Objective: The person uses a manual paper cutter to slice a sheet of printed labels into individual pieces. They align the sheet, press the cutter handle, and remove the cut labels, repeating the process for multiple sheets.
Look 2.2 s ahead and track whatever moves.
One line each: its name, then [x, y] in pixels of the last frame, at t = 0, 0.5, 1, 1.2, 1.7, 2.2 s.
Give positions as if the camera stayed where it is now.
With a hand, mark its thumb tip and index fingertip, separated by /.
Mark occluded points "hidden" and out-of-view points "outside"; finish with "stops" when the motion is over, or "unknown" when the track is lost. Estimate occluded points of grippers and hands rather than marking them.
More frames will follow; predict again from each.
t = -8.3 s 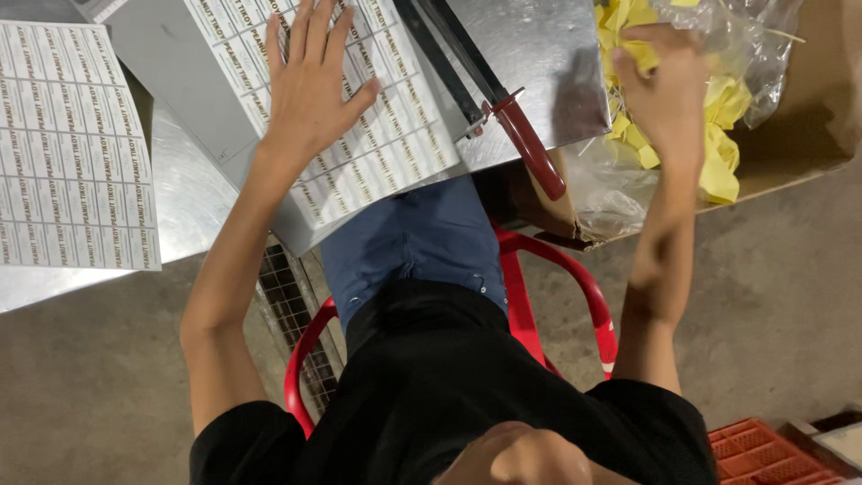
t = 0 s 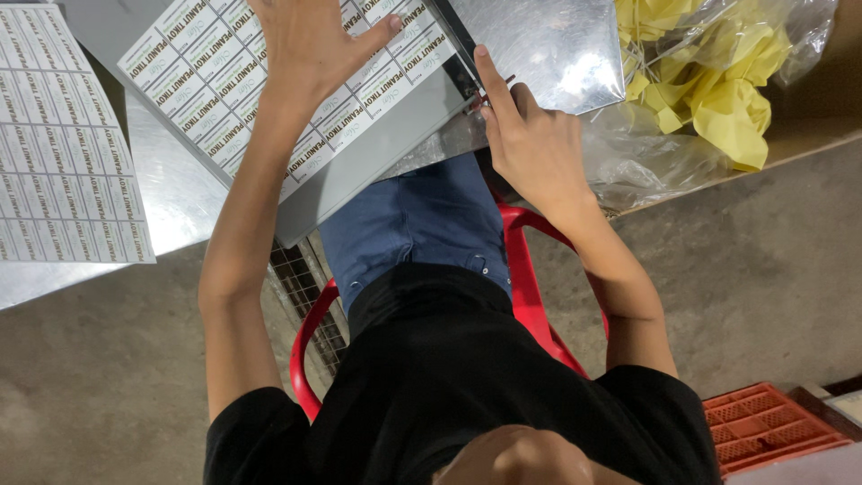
printed label sheet: hidden hidden [284, 72] [287, 63] [269, 43] [302, 48]
paper cutter blade arm with red handle: [477, 70] [478, 73] [476, 78] [502, 61] [502, 20] [502, 20]
right hand: [487, 113]/[482, 49] [487, 115]/[484, 52] [485, 112]/[485, 50] [511, 104]/[527, 25] outside [769, 73]/[854, 36]

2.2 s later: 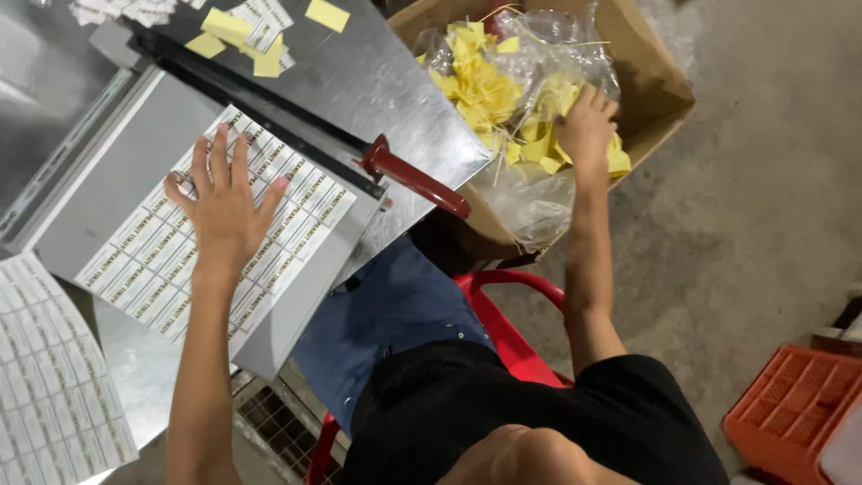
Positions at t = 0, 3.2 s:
printed label sheet: [218, 232] [237, 241]
paper cutter blade arm with red handle: [369, 151] [374, 175]
left hand: [284, 179]/[242, 137] [257, 198]/[249, 207]
right hand: [553, 115]/[582, 78] [359, 212]/[320, 164]

